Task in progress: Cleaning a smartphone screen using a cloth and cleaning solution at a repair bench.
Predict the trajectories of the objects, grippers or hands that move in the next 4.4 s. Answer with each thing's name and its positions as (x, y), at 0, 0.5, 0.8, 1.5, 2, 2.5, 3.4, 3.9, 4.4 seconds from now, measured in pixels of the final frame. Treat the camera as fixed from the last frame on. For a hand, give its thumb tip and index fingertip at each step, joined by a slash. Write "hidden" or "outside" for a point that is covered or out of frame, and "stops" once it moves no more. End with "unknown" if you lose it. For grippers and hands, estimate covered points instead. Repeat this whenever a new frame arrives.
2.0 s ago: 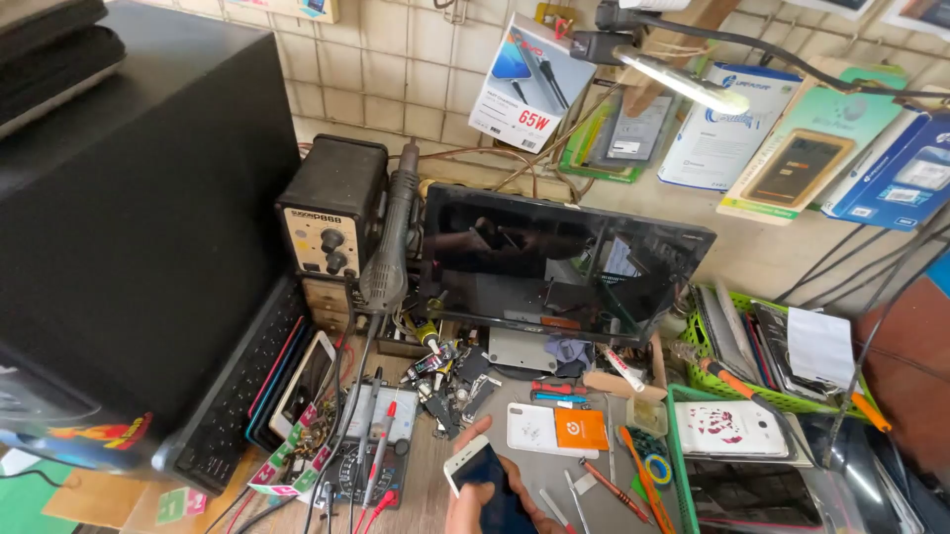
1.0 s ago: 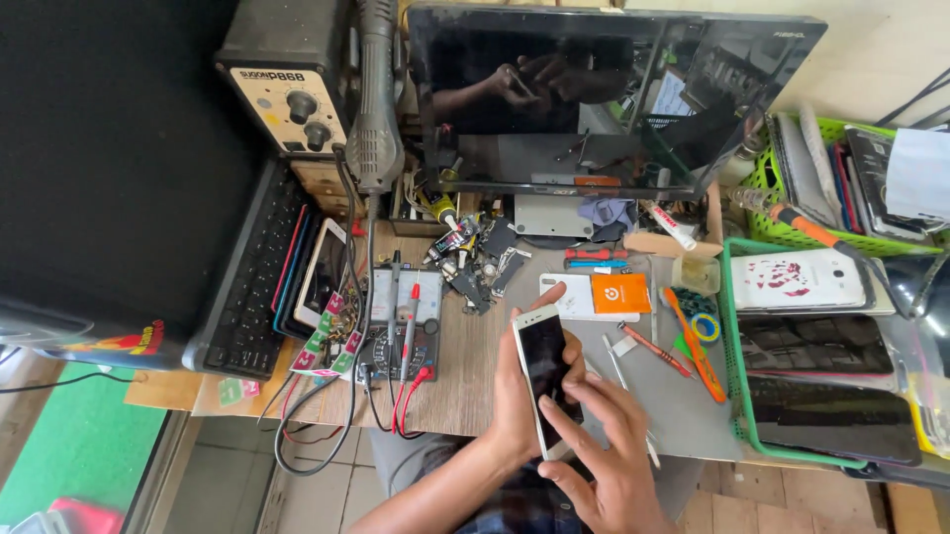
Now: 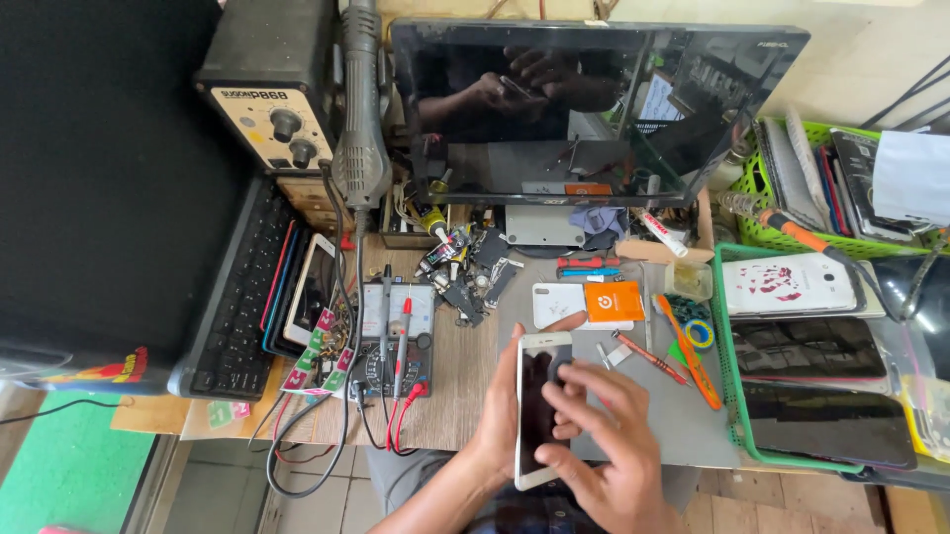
white smartphone with black screen: (543, 408) (551, 461) (547, 453) (546, 445) (542, 447) (545, 457) (551, 457) (560, 440) (561, 453)
left hand: (521, 328)/(586, 318) (587, 451)/(594, 462) (556, 443)/(598, 473) (564, 439)/(590, 463) (561, 441)/(583, 464) (560, 453)/(582, 470) (571, 456)/(606, 451) (591, 411)/(596, 421) (594, 423)/(608, 444)
right hand: (542, 451)/(547, 393) (565, 397)/(550, 380) (621, 398)/(606, 333) (574, 386)/(561, 369) (573, 395)/(562, 377) (568, 404)/(562, 389) (577, 408)/(579, 407) (593, 396)/(579, 381) (591, 403)/(573, 386)

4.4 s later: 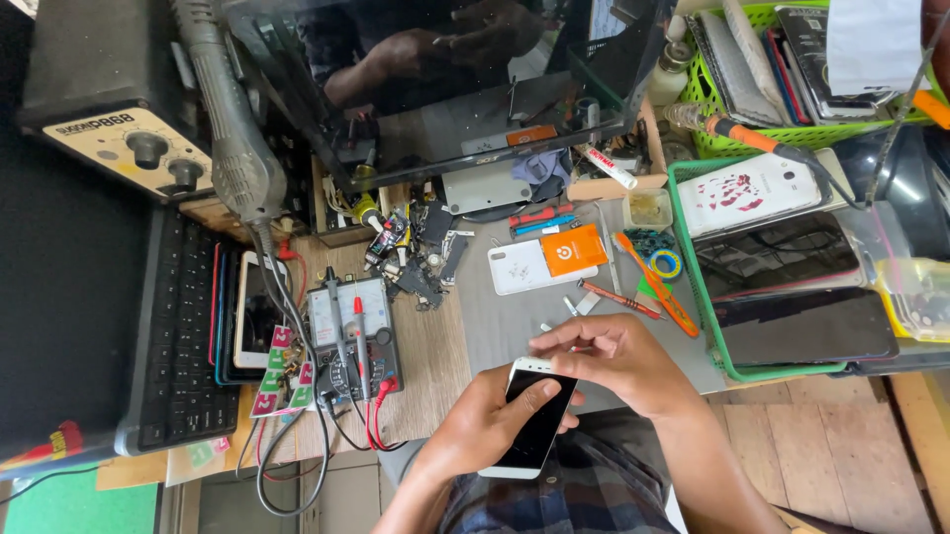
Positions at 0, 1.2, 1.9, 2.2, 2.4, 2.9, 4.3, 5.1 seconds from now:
white smartphone with black screen: (528, 418) (524, 415) (499, 393) (516, 400) (518, 401) (511, 395) (485, 340) (485, 336)
left hand: (553, 383)/(575, 398) (552, 377)/(565, 392) (508, 342)/(529, 342) (532, 360)/(550, 356) (536, 364)/(554, 354) (527, 354)/(549, 358) (431, 275)/(537, 274) (450, 275)/(509, 276)
right hand: (550, 362)/(532, 348) (531, 363)/(535, 364) (549, 348)/(522, 313) (549, 338)/(541, 335) (547, 335)/(539, 339) (544, 337)/(524, 331) (471, 421)/(472, 313) (475, 400)/(488, 296)

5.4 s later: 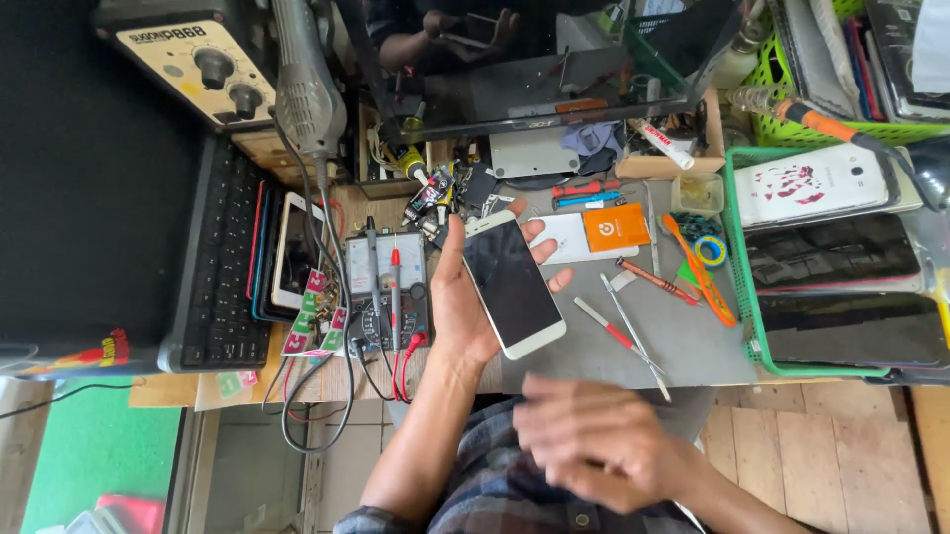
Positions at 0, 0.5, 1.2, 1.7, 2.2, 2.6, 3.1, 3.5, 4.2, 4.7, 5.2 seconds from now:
white smartphone with black screen: (512, 285) (513, 297) (529, 304) (536, 308) (518, 307) (542, 368) (509, 360) (472, 384) (474, 373) (477, 389) (539, 398)
blue-grey cleaning cloth: (592, 139) (592, 139) (592, 139) (592, 139) (592, 139) (592, 139) (592, 139) (582, 140) (538, 287) (538, 287) (650, 307)
red tweezers and metal spudger: (623, 332) (623, 332) (623, 332) (623, 332) (623, 332) (623, 332) (623, 332) (623, 332) (615, 316) (663, 312) (659, 297)
left hand: (455, 217)/(523, 204) (456, 232)/(521, 213) (481, 261)/(528, 236) (509, 273)/(541, 255) (482, 259)/(527, 241) (512, 300)/(566, 273) (462, 280)/(555, 298) (448, 332)/(476, 316) (466, 333)/(498, 307) (482, 346)/(515, 329) (560, 357)/(595, 331)
right hand: (552, 473)/(535, 470) (516, 476)/(521, 439) (517, 381)/(519, 314) (544, 363)/(527, 314) (536, 409)/(515, 339) (580, 317)/(592, 268) (603, 289)/(611, 281) (571, 151)/(597, 158) (594, 328)/(606, 314) (673, 333)/(667, 323) (635, 342)/(640, 319)

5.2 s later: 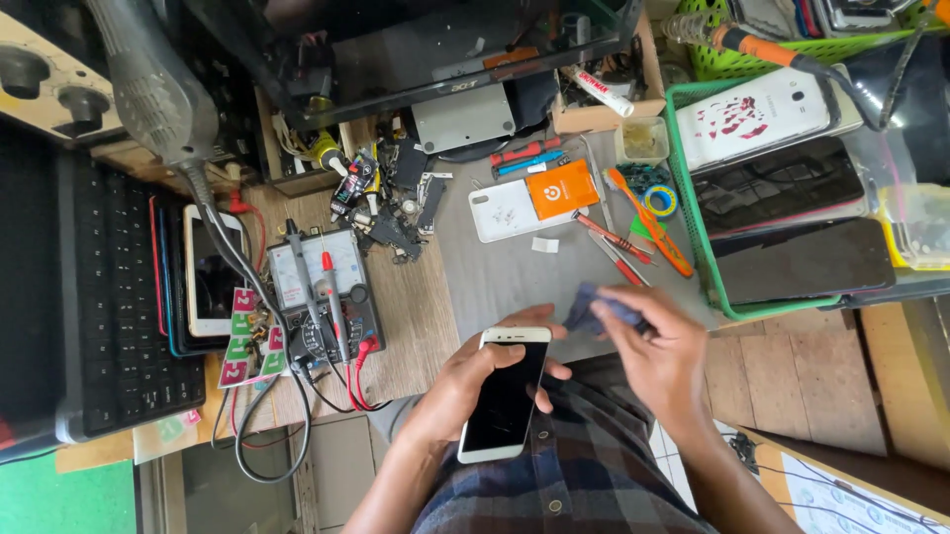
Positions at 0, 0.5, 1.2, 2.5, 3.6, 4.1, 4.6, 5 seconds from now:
white smartphone with black screen: (505, 395) (449, 389) (404, 406) (384, 416) (419, 415) (504, 355) (523, 327) (521, 323)
blue-grey cleaning cloth: (601, 309) (583, 266) (542, 304) (522, 296) (509, 351) (603, 305) (615, 307) (539, 277)
left hand: (520, 351)/(555, 312) (452, 347)/(486, 318) (401, 366)/(436, 325) (373, 380)/(411, 335) (415, 379)/(446, 332) (522, 318)/(519, 300) (549, 306)/(513, 255) (535, 383)/(521, 328)
right hand: (597, 317)/(600, 292) (593, 278)/(588, 255) (549, 336)/(552, 300) (552, 326)/(532, 303) (530, 368)/(507, 358) (616, 291)/(597, 278) (597, 307)/(606, 301) (550, 317)/(543, 304)

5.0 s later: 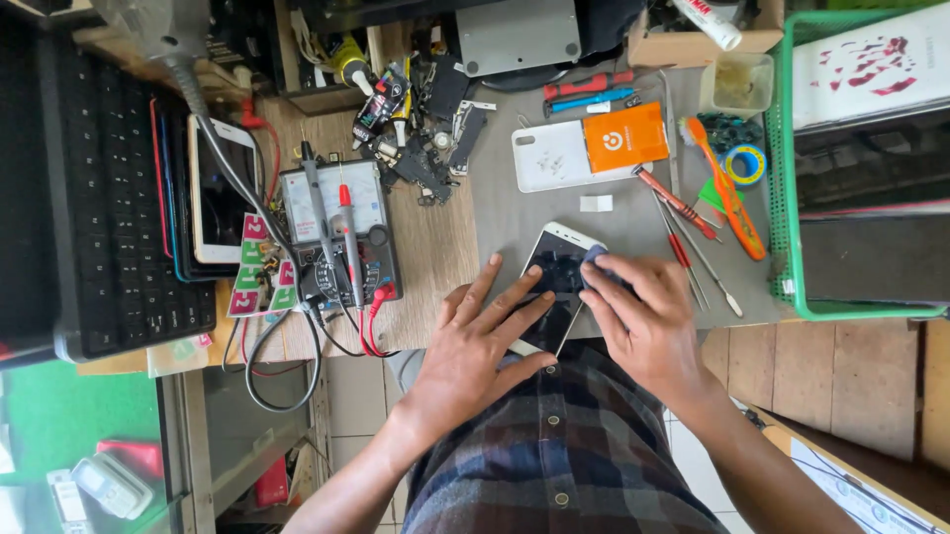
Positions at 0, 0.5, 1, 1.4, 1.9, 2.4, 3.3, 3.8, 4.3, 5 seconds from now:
white smartphone with black screen: (552, 291) (553, 290) (549, 291) (547, 289) (550, 289) (543, 295) (548, 285) (539, 292) (531, 300) (534, 289)
blue-grey cleaning cloth: (598, 264) (577, 320) (615, 267) (602, 252) (572, 328) (582, 237) (529, 284) (564, 224) (548, 237) (569, 226)
left hand: (558, 358)/(552, 296) (557, 361)/(540, 289) (566, 360)/(541, 290) (564, 357)/(540, 286) (549, 362)/(539, 287) (559, 365)/(518, 284) (546, 355)/(509, 278) (556, 366)/(504, 279) (552, 367)/(502, 275) (546, 354)/(478, 282)
right hand: (587, 289)/(581, 273) (560, 360)/(546, 339) (597, 285)/(588, 266) (582, 284)/(580, 260) (536, 360)/(523, 339) (566, 286)/(558, 260) (517, 349)/(498, 320) (548, 272)/(537, 235) (524, 291)/(518, 259) (549, 263)/(538, 237)

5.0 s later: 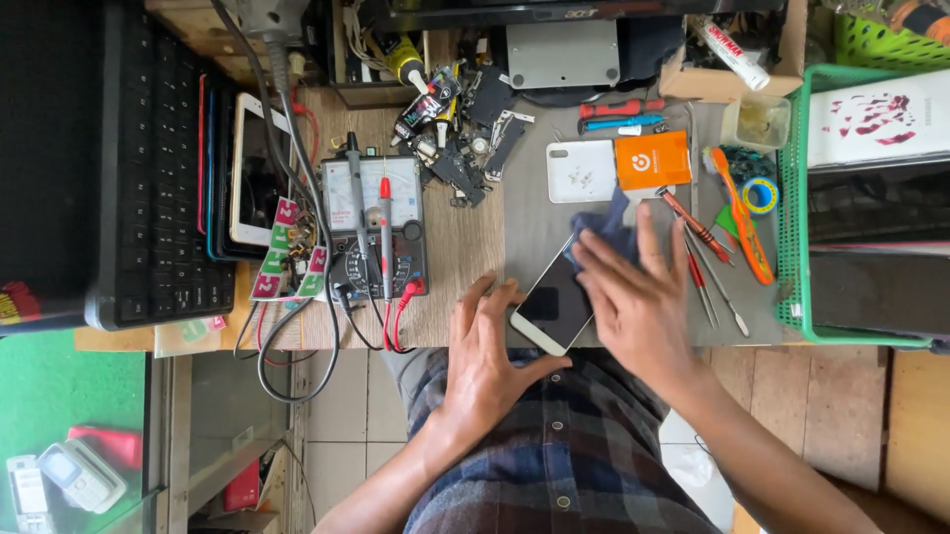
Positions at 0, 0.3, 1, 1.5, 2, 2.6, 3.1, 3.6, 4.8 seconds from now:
blue-grey cleaning cloth: (603, 237) (578, 254) (548, 286) (565, 263) (544, 282) (547, 301) (570, 273) (560, 289) (572, 313)
right hand: (579, 271)/(573, 245) (562, 299)/(551, 277) (538, 345)/(517, 320) (552, 320)/(535, 293) (538, 336)/(521, 312) (546, 358)/(522, 333) (552, 328)/(536, 301) (552, 343)/(533, 316) (558, 364)/(538, 339)

